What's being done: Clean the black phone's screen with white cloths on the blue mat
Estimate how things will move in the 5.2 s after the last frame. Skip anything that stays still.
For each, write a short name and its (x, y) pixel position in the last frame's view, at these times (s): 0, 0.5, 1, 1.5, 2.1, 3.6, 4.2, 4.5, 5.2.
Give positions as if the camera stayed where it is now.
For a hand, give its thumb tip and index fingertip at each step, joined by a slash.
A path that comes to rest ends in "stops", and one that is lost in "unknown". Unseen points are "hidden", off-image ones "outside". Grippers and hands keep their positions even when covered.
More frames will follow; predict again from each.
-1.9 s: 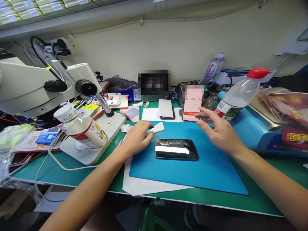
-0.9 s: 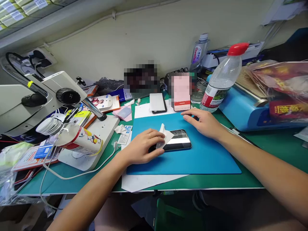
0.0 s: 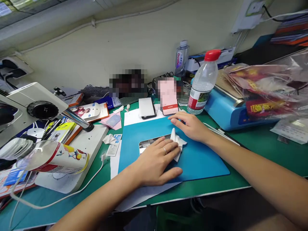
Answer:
white cloth: (177, 142) (169, 141) (170, 142) (164, 137) (165, 132) (164, 140) (164, 146) (166, 147) (163, 150)
left hand: (182, 171)/(183, 150) (176, 160)/(177, 149) (177, 163)/(179, 151) (176, 159)/(176, 145) (178, 158)/(175, 137) (169, 155)/(171, 149) (166, 159)/(172, 151) (168, 161)/(173, 154) (163, 161)/(170, 155)
right hand: (171, 120)/(167, 121) (168, 122)/(165, 122) (168, 122)/(165, 122) (168, 123)/(165, 123) (168, 122)/(166, 122) (184, 111)/(167, 120) (184, 111)/(167, 119) (183, 111)/(167, 120) (175, 148)/(165, 132)

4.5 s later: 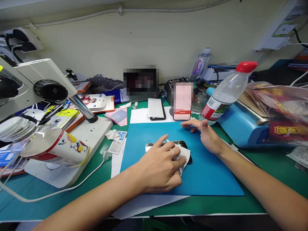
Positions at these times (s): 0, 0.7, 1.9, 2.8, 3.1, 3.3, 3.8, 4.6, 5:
black phone: (168, 153) (169, 153) (170, 154) (161, 153) (171, 147) (173, 144) (173, 144) (174, 147) (173, 147)
white cloth: (182, 156) (178, 159) (186, 166) hidden hidden hidden (141, 129) stops
left hand: (180, 171)/(184, 164) (174, 170)/(180, 164) (182, 173)/(189, 167) (142, 140)/(144, 140) (163, 164)/(156, 140) (167, 163)/(156, 142) (174, 162)/(164, 137) (173, 169)/(162, 141) (173, 168)/(163, 141)
right hand: (205, 120)/(179, 126) (187, 158)/(176, 139) (189, 148)/(176, 140) (149, 170)/(151, 147) (160, 161)/(157, 139) (162, 159)/(157, 134) (159, 163)/(159, 134) (156, 170)/(159, 136) (155, 170)/(160, 136)

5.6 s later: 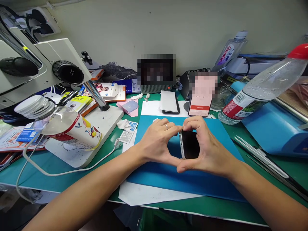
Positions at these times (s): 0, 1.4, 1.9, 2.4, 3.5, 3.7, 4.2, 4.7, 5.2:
black phone: (198, 146) (195, 146) (194, 149) (194, 149) (197, 151) (198, 151) (198, 153) (200, 154) (196, 152)
white cloth: (156, 121) hidden hidden hidden (152, 137) (170, 134) (178, 156) (195, 156) (217, 156)
clear glass screen protector: (197, 145) (221, 127) (212, 127) (190, 124) (178, 127) stops
left hand: (194, 173)/(184, 133) (181, 159)/(170, 138) (191, 166)/(182, 126) (176, 136)/(170, 116) (148, 135)/(157, 132) (165, 134)/(172, 133) (178, 197)/(180, 158) (211, 201)/(197, 158) (236, 197)/(217, 156)
right hand: (175, 171)/(185, 131) (213, 149)/(230, 121) (282, 132)/(225, 100) (229, 123)/(219, 94) (207, 155)/(201, 138) (209, 166)/(205, 142) (210, 171)/(203, 145) (212, 153)/(199, 139) (235, 128)/(205, 134)

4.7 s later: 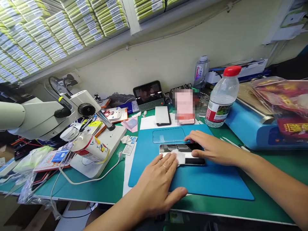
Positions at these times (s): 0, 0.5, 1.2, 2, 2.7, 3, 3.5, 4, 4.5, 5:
white cloth: (177, 157) (194, 155) (195, 146) (181, 145) (172, 157) (166, 150) (195, 148) (171, 158) (165, 152) (168, 150)
left hand: (188, 191)/(181, 159) (207, 185)/(196, 155) (226, 179)/(198, 148) (201, 170)/(184, 147) (182, 179)/(175, 157) (174, 169)/(167, 150) (211, 161)/(199, 147) (176, 176)/(175, 157) (166, 163)/(169, 151) (170, 162)/(171, 150)
right hand: (187, 152)/(184, 143) (195, 129)/(186, 138) (193, 128)/(183, 134) (189, 131)/(183, 136) (190, 131)/(183, 137) (191, 131)/(181, 127) (195, 129)/(181, 123) (199, 130)/(182, 123) stops

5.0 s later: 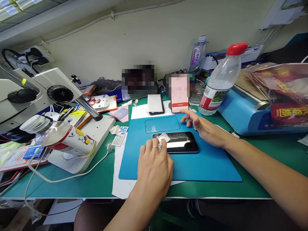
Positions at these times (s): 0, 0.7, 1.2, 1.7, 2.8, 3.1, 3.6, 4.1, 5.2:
white cloth: (163, 139) (166, 136) (196, 143) (156, 145) (162, 144) (165, 140) (167, 133) (166, 129) (168, 130)
left hand: (166, 152)/(166, 139) (170, 148)/(169, 136) (215, 167)/(200, 143) (157, 166)/(156, 147) (159, 139)/(157, 140) (168, 136)/(163, 137) (161, 128)/(155, 131) (158, 124)/(159, 127) (154, 128)/(157, 132)
right hand: (197, 116)/(177, 110) (197, 117)/(177, 113) (196, 117)/(175, 119) (196, 118)/(175, 121) (178, 133)/(175, 131) (177, 153)/(166, 127) (177, 132)/(178, 136) (178, 127)/(176, 127) (184, 128)/(182, 134)

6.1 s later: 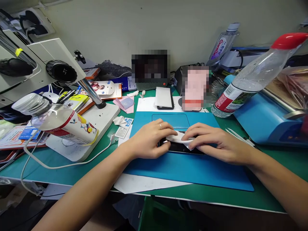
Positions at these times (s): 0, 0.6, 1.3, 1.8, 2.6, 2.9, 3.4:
white cloth: (180, 138) (184, 136) (179, 135) (172, 134) (215, 150) (195, 136) (166, 137)
left hand: (169, 142)/(178, 138) (175, 134)/(175, 134) (166, 138)/(172, 140) (186, 165)/(186, 136) (223, 194)/(222, 156) (217, 169)/(209, 140) (173, 171)/(178, 140)
right hand: (195, 146)/(189, 152) (190, 139)/(191, 135) (190, 139)/(184, 141) (194, 127)/(186, 126) (209, 117)/(198, 116) (213, 117)/(200, 116) (202, 124)/(193, 125)

